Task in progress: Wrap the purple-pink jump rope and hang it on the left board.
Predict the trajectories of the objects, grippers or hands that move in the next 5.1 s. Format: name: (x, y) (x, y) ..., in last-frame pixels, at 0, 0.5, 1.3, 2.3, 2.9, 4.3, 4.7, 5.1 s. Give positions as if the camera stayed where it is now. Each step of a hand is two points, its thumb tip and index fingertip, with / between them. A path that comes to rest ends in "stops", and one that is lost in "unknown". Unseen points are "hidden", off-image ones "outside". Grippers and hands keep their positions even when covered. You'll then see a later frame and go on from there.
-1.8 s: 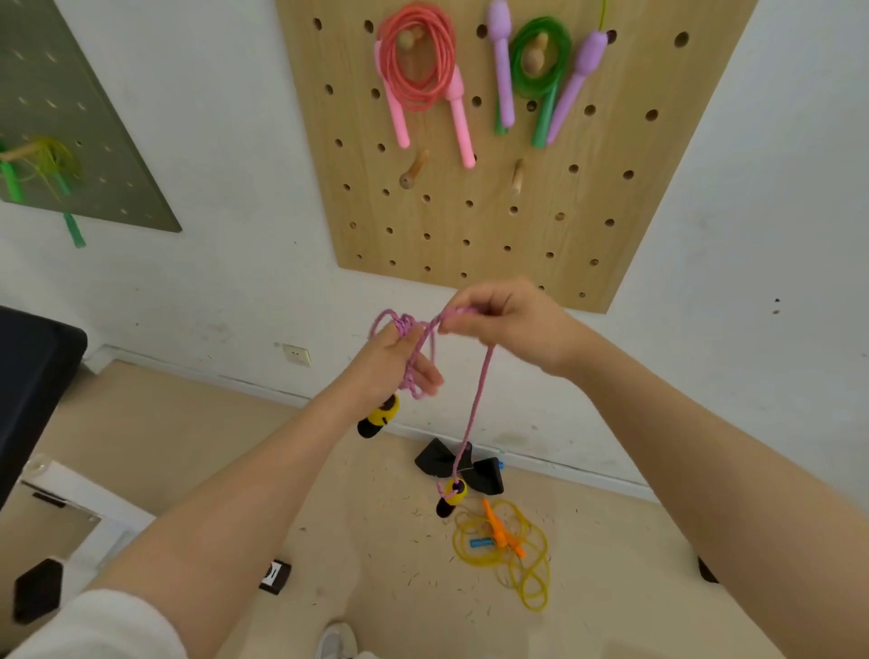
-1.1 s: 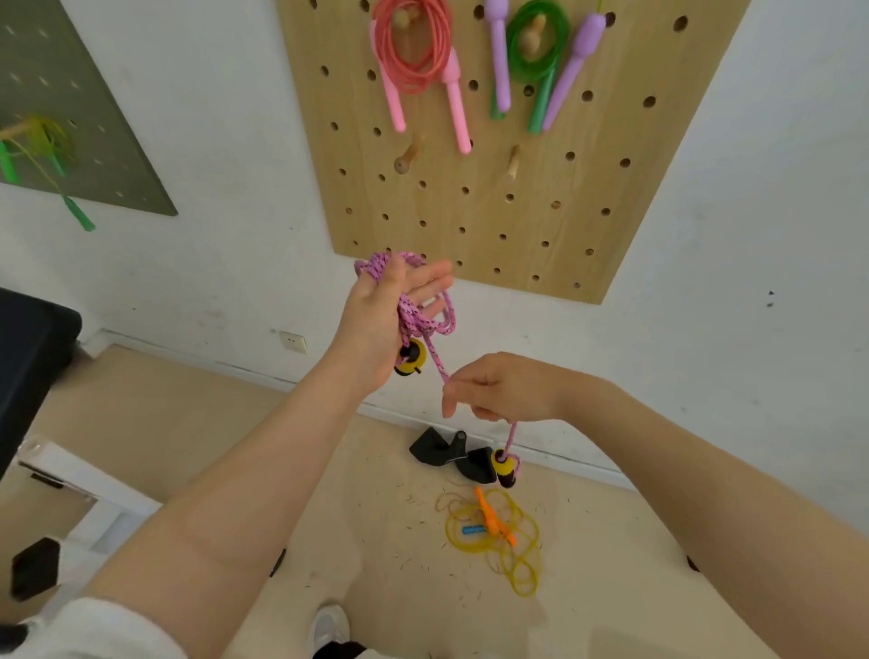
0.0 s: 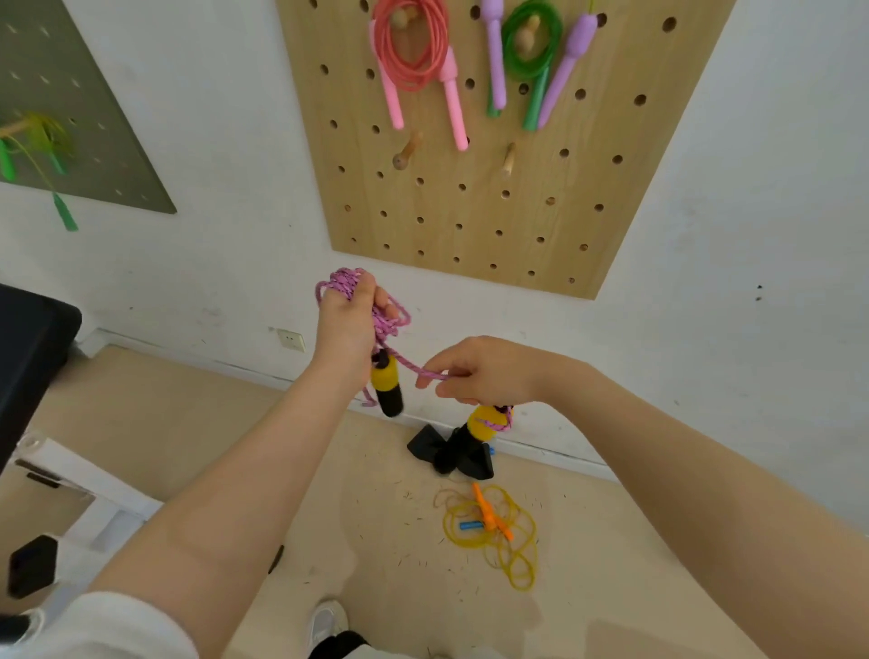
purple-pink jump rope with yellow-black handles: (377, 326) (444, 381) (406, 378) (424, 369) (416, 345) (389, 367) (401, 384) (405, 390)
left hand: (365, 277)/(382, 300) (429, 289)/(439, 344) (421, 325)/(380, 348) (429, 338)/(432, 340) (397, 283)/(403, 301) (391, 328)/(379, 346) (396, 350)/(408, 355) (405, 367)/(400, 373)
right hand: (434, 381)/(416, 381) (437, 306)/(452, 317) (486, 343)/(461, 333) (421, 341)/(423, 356) (412, 346)/(433, 358) (430, 280)/(422, 303) (440, 267)/(438, 290) (455, 263)/(448, 274)

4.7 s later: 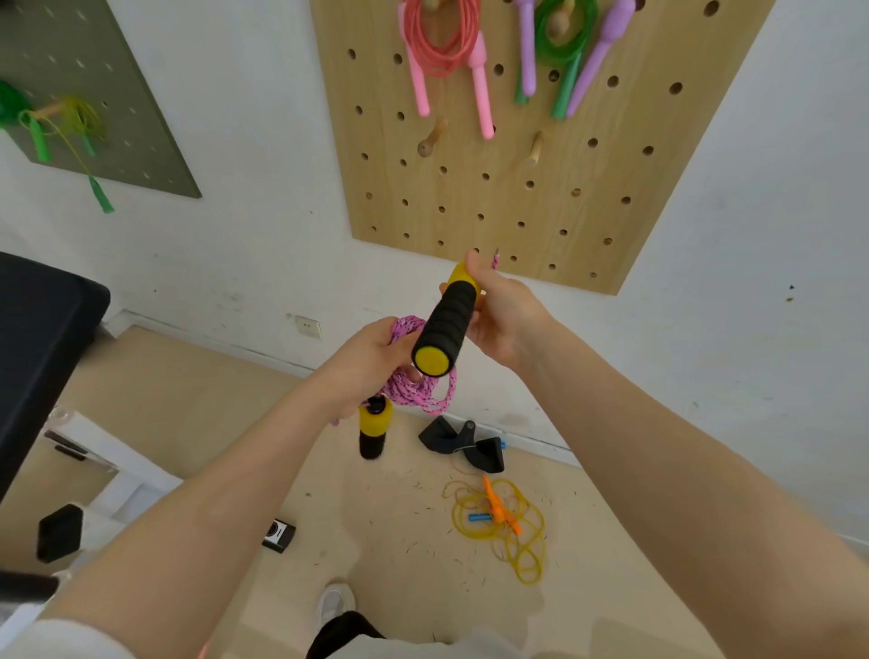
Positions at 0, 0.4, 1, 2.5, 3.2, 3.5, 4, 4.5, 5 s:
purple-pink jump rope with yellow-black handles: (421, 370) (425, 376) (454, 416) (415, 300) (430, 318) (432, 318) (441, 309) (416, 291) (451, 308)
left hand: (417, 336)/(429, 342) (426, 353)/(421, 358) (455, 380)/(469, 388) (398, 300)/(419, 277) (424, 325)/(452, 315) (425, 315)/(451, 306) (425, 290)/(445, 285) (396, 276)/(410, 260) (417, 293)/(431, 292)
right hand: (465, 254)/(462, 277) (480, 250)/(471, 261) (454, 248)/(473, 283) (418, 317)/(441, 263) (431, 334)/(421, 317) (432, 331)/(428, 309) (432, 318)/(427, 267) (487, 331)/(508, 331) (476, 270)/(466, 306)

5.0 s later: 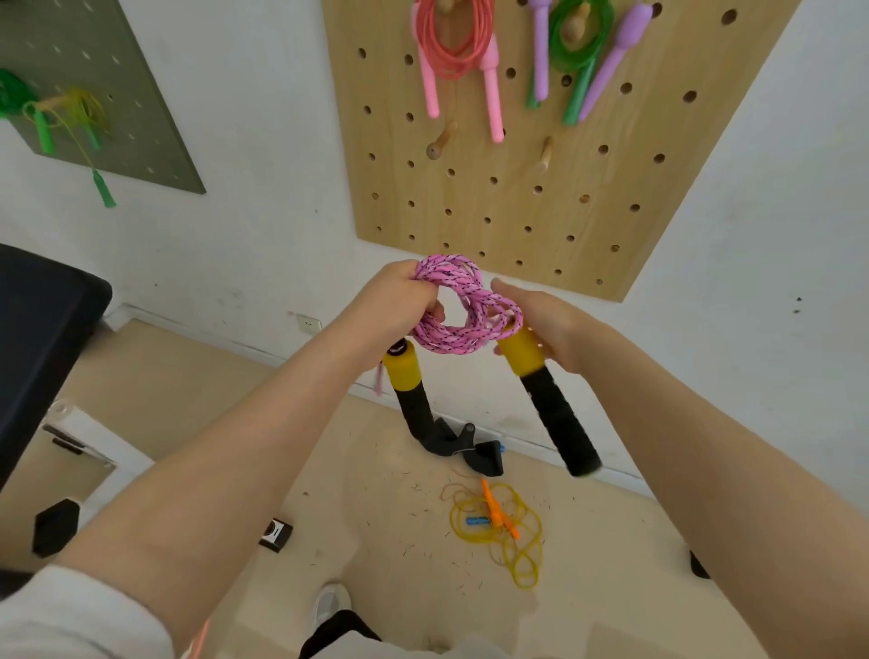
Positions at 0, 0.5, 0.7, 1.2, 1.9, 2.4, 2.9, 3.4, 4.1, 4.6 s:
purple-pink jump rope with yellow-black handles: (459, 315) (436, 342) (437, 348) (455, 354) (395, 278) (327, 190) (244, 131) (136, 103) outside outside
left hand: (426, 299)/(441, 300) (415, 332)/(440, 324) (424, 346)/(444, 338) (453, 312)/(459, 335) (387, 239)/(393, 229) (324, 160)/(320, 134) (226, 114)/(221, 117) (118, 77)/(116, 72) outside outside
right hand: (485, 278)/(473, 312) (428, 359)/(416, 337) (438, 340)/(431, 337) (462, 332)/(471, 337) (394, 232)/(405, 249) (341, 159)/(345, 175) (242, 101)/(233, 103) (128, 67)/(128, 71) outside outside

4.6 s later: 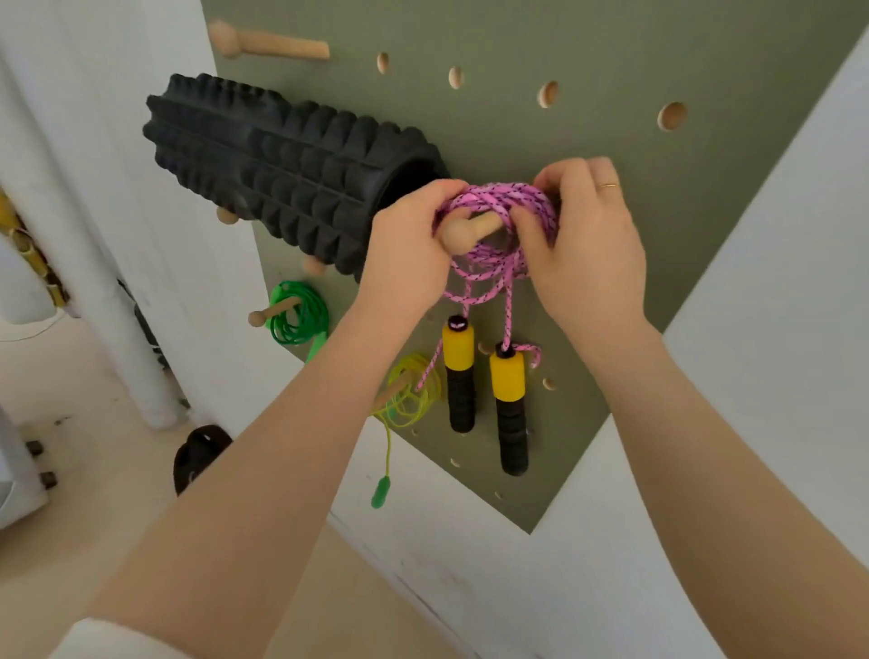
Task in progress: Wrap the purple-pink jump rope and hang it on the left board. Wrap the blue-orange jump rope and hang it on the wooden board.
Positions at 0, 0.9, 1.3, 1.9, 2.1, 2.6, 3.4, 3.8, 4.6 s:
left hand: (463, 208)/(464, 180) (507, 441)/(514, 417) outside outside outside outside outside outside outside
right hand: (524, 200)/(541, 184) (629, 446)/(612, 433) outside outside outside outside outside outside outside

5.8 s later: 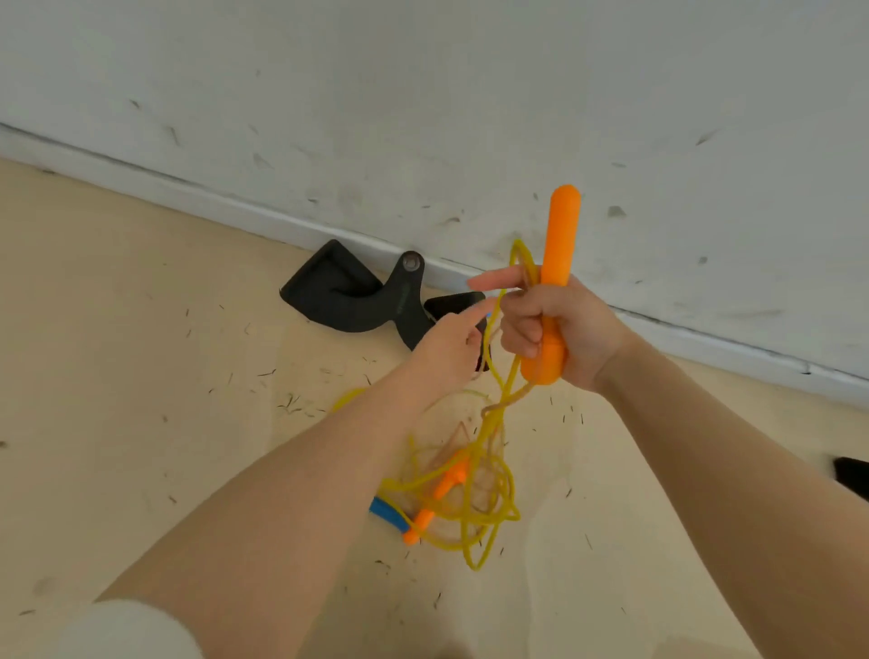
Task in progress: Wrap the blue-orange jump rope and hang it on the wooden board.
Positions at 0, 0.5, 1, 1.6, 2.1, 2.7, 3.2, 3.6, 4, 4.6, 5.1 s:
orange-tan jump rope with blue handles: (434, 482) (453, 400) (437, 377) (494, 437) (479, 523) hidden hidden hidden hidden hidden hidden
yellow jump rope with orange handles: (496, 435) (467, 431) (440, 439) (480, 457) (450, 505) (450, 505) (450, 505) (450, 505) (450, 505) (450, 505) hidden
left hand: (474, 338)/(494, 326) (392, 311)/(390, 313) (395, 291)/(413, 257) (553, 366)/(540, 369) (554, 311)/(553, 342) unknown
right hand: (502, 311)/(468, 290) (543, 283)/(548, 254) (455, 317)/(477, 316) (541, 374)/(542, 372) (480, 384)/(534, 297) unknown

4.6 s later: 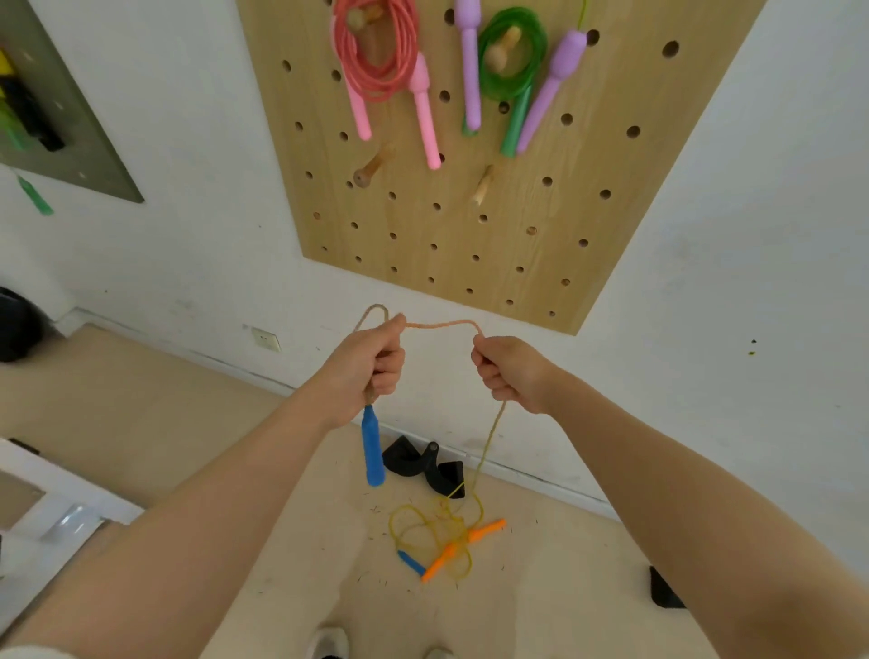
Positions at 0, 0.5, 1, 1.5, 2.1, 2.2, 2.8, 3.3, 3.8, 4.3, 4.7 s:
orange-tan jump rope with blue handles: (414, 347) (358, 355) (374, 435) (267, 416) (259, 417) (270, 402) (357, 479) (342, 448) (297, 482) (313, 466) (295, 470)
yellow jump rope with orange handles: (445, 538) (399, 601) outside outside (250, 602) (261, 596) (324, 652) (331, 564) (327, 502) (358, 506) (398, 511)
left hand: (402, 316)/(381, 348) (369, 343)/(337, 382) (392, 429)/(400, 464) (251, 354)/(262, 368) (210, 337)/(207, 343) (219, 312)/(227, 328) (366, 529)/(402, 498) (372, 465)/(373, 492) (316, 406)/(294, 431) (316, 398)/(286, 441) (272, 379)/(245, 421)
right hand: (476, 339)/(481, 364) (442, 261)/(422, 279) (421, 283)/(388, 285) (363, 501)/(338, 502) (309, 503)/(293, 505) (321, 480)/(314, 481) (380, 257)/(357, 250) (380, 219)/(345, 205) (336, 446)/(337, 424) (419, 429)/(412, 390) (502, 478)/(487, 453)

